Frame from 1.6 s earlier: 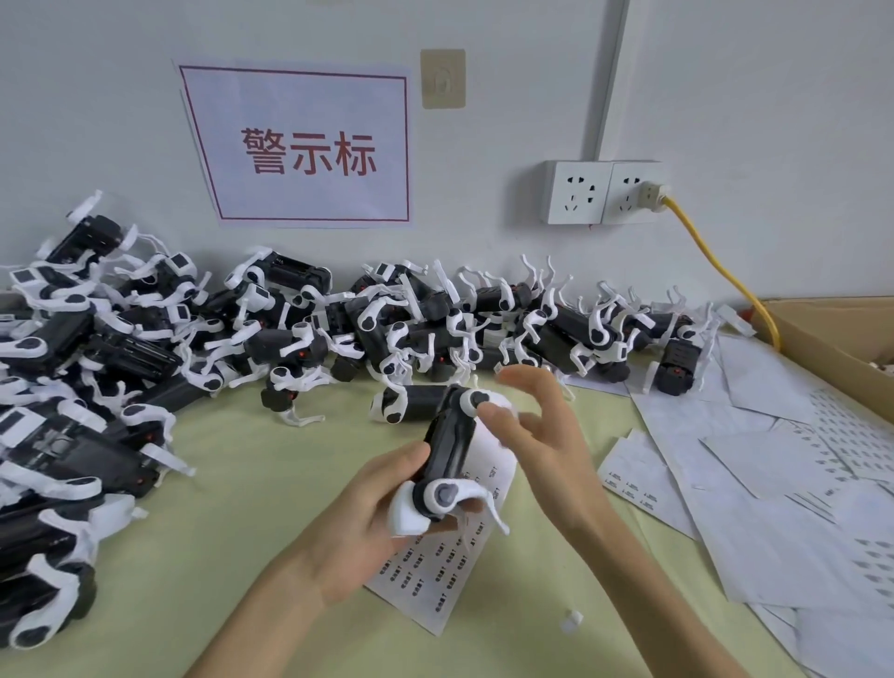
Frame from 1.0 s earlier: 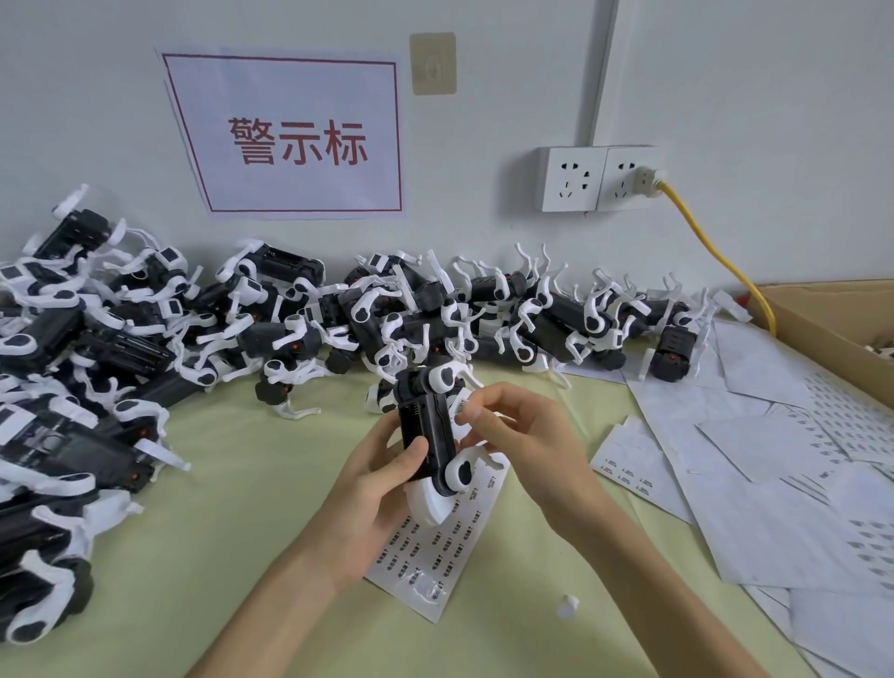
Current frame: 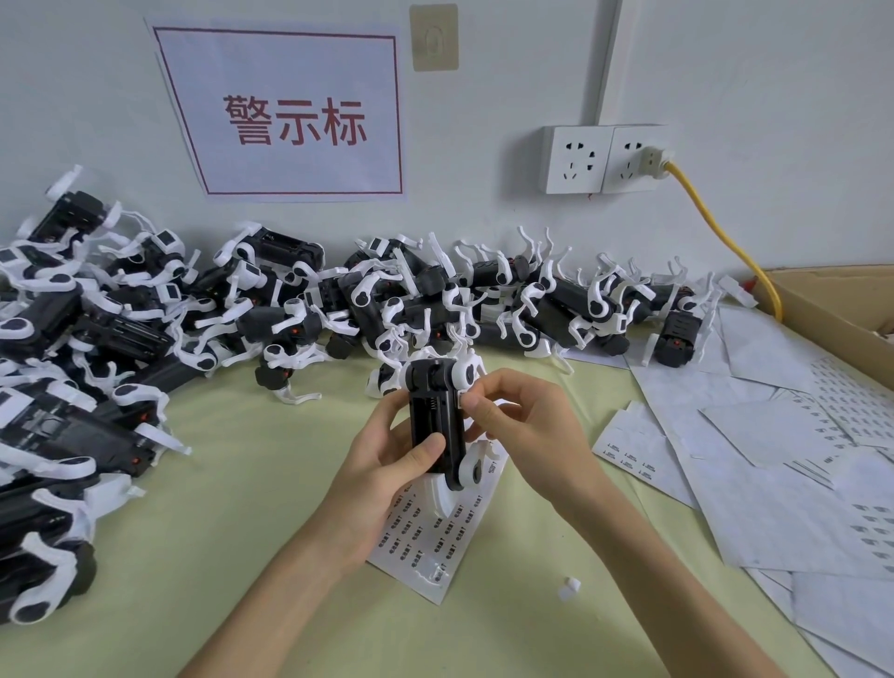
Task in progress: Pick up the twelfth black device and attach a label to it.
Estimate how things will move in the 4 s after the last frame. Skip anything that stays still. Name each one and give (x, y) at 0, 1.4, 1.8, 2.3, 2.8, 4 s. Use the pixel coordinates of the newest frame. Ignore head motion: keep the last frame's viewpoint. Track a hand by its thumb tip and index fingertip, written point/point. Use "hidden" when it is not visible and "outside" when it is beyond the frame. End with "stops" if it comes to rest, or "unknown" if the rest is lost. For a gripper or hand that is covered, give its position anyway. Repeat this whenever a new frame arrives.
left hand: (442, 437)/(439, 396) (454, 439)/(471, 401) (452, 435)/(476, 402) (451, 433)/(472, 394) (453, 436)/(459, 394) (455, 440)/(457, 397)
right hand: (465, 396)/(465, 410) (451, 408)/(469, 414) (454, 400)/(472, 412) (464, 396)/(471, 411) (458, 402)/(469, 418) (467, 410)/(480, 423)

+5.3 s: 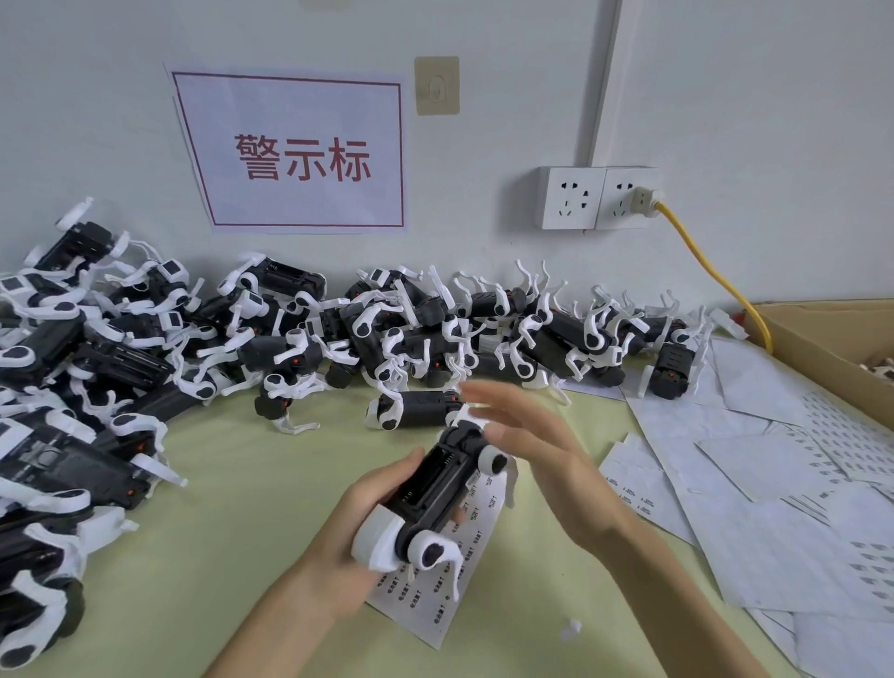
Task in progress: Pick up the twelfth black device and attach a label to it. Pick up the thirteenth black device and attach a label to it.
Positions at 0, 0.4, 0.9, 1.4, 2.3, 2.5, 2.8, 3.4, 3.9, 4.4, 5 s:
black device with white legs: (434, 489) (419, 469) (483, 393) (563, 351) hidden hidden hidden hidden hidden hidden hidden
black device with white legs: (419, 408) (419, 408) (419, 408) (419, 408) (400, 388) (411, 398) (417, 448) (459, 419) (457, 425) (445, 452) (430, 431)
left hand: (424, 467)/(466, 488) (367, 433)/(401, 445) (357, 437)/(383, 422) (401, 423)/(397, 384) (381, 423)/(369, 410) (392, 397)/(381, 409) (384, 417)/(389, 444) (419, 434)/(429, 419) (436, 451)/(421, 403) (434, 443)/(442, 424) (400, 423)/(423, 417)
right hand: (486, 437)/(457, 394) (462, 491)/(446, 453) (519, 410)/(515, 432) (609, 362)/(556, 375) (523, 413)/(503, 406) (468, 444)/(457, 381) (443, 476)/(423, 401) (460, 450)/(471, 409) (482, 418)/(449, 401) (455, 472)/(413, 417) (446, 445)/(426, 409)

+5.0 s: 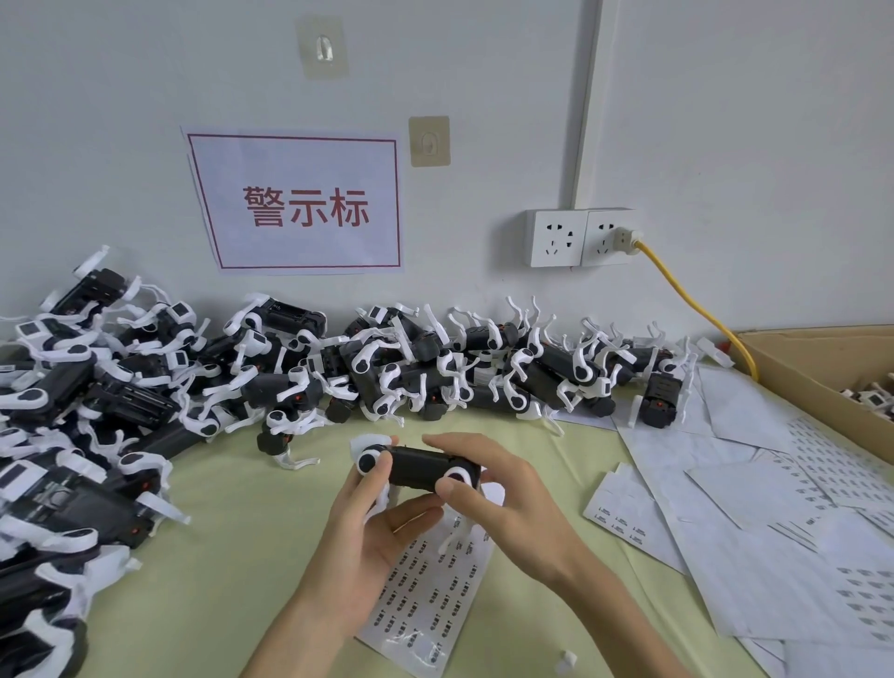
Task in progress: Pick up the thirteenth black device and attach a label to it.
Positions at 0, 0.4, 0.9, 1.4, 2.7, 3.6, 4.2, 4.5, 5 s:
black device with white legs: (419, 468) (447, 450) (437, 510) (355, 465) (379, 510) (393, 515) stops
left hand: (397, 458)/(419, 451) (373, 442)/(437, 444) (415, 461)/(462, 499) (360, 450)/(393, 444) (413, 477)/(436, 454) (427, 499)/(446, 478) (421, 497)/(436, 476) stops
right hand: (440, 478)/(422, 444) (478, 445)/(472, 428) (469, 463)/(460, 448) (451, 522)/(476, 465) (442, 486)/(438, 439) (452, 463)/(453, 480) (444, 467)/(448, 460) (448, 474)/(460, 474) (460, 468)/(457, 475)

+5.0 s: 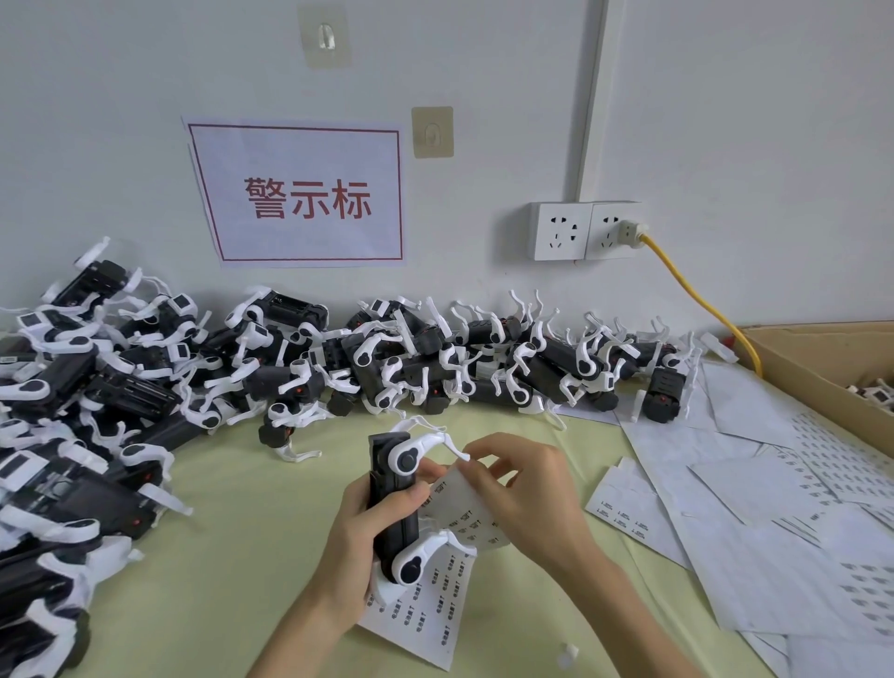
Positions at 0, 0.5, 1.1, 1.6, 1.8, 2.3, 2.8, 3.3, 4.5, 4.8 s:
black device with white legs: (395, 509) (398, 508) (369, 481) (389, 500) (382, 498) (386, 500) (401, 508) (413, 508) stops
white label sheet: (437, 559) (445, 554) (425, 497) (436, 528) stops
small white label: hidden (478, 446) (475, 451) (458, 449) (456, 452) (459, 458) (437, 467) (424, 479) hidden hidden
left hand: (429, 491)/(438, 474) (432, 492)/(443, 474) (403, 468)/(389, 456) (416, 475)/(430, 463) (413, 470)/(425, 454) (417, 476)/(430, 458) (369, 439)/(431, 479) (375, 448)/(442, 459) (388, 458)/(446, 460) (384, 455)/(445, 458)
right hand: (462, 462)/(460, 469) (487, 448)/(480, 453) (485, 444)/(477, 444) (470, 456)/(456, 436) (467, 455)/(458, 433) (464, 460)/(464, 462) (439, 466)/(442, 479) (425, 471)/(427, 489) (428, 476)/(439, 497) (421, 478)/(424, 474)

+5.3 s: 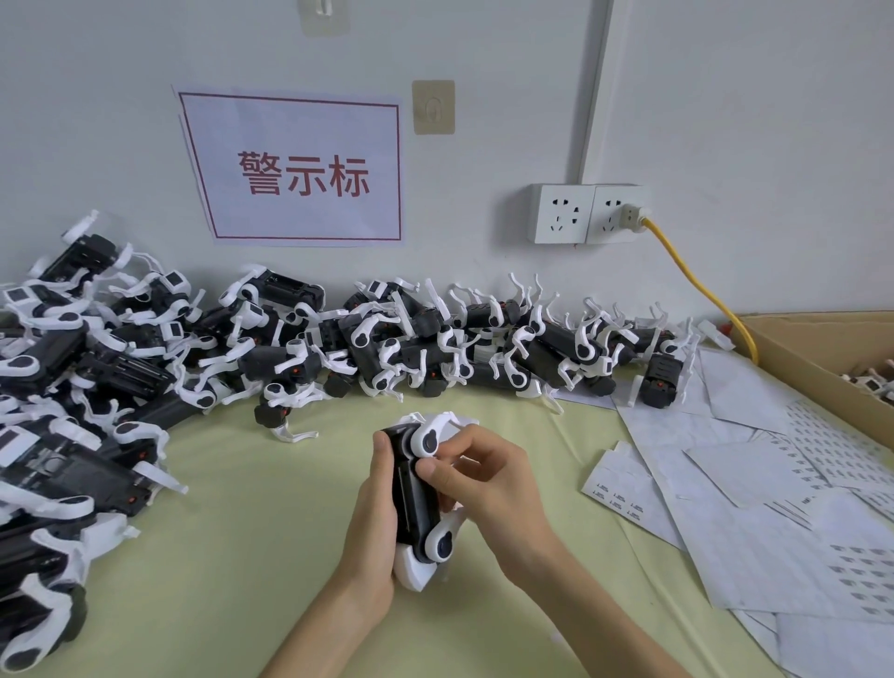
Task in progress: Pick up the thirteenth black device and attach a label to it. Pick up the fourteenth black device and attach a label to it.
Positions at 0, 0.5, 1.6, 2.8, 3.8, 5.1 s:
black device with white legs: (416, 495) (416, 500) (408, 499) (408, 496) (437, 456) hidden
small white label: hidden (421, 469) (414, 468) (413, 465) (476, 458) hidden
left hand: (388, 432)/(448, 435) (387, 428)/(458, 437) (392, 436)/(454, 454) (388, 428)/(461, 445) (356, 410)/(455, 440) (396, 466)/(413, 479)
right hand: (414, 472)/(440, 475) (422, 468)/(440, 479) (416, 475)/(426, 481) (418, 463)/(421, 471) (494, 463)/(477, 430) (565, 353)/(611, 334)

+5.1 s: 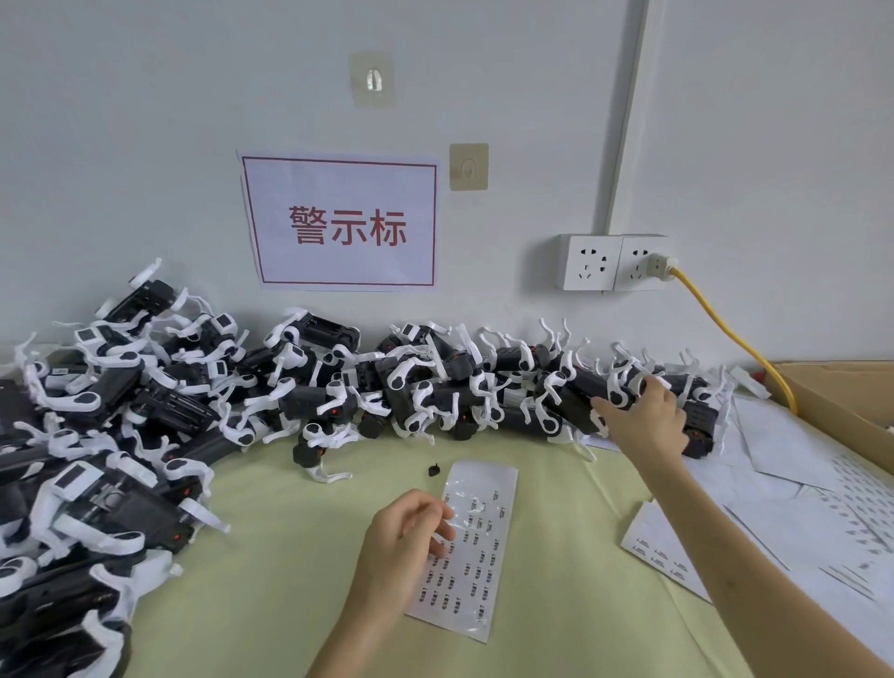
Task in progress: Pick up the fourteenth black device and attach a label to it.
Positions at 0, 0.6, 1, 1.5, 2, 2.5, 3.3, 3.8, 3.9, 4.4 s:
black device with white legs: (598, 387) (607, 367) (551, 476) (482, 504) (465, 488) (531, 453) (562, 468) (574, 478) stops
white label sheet: (469, 548) (469, 548) (469, 548) (469, 548) (469, 548) (469, 548) (460, 555) (482, 565) (490, 582) (493, 604)
left hand: (430, 511)/(448, 525) (431, 511)/(447, 522) (463, 501)/(443, 448) (458, 479)/(474, 475) (420, 453)/(440, 464) (443, 505)/(425, 485) (423, 527)/(439, 503) (464, 518)/(464, 498) (471, 515)/(473, 500) (470, 507)/(480, 520)
right hand: (596, 399)/(642, 380) (616, 384)/(630, 364) (506, 480)/(553, 410) (450, 532)/(473, 434) (460, 508)/(461, 445) (525, 459)/(528, 422) (552, 480)/(556, 469) (479, 498)/(472, 479) (477, 503)/(471, 480) (475, 512)/(472, 508)

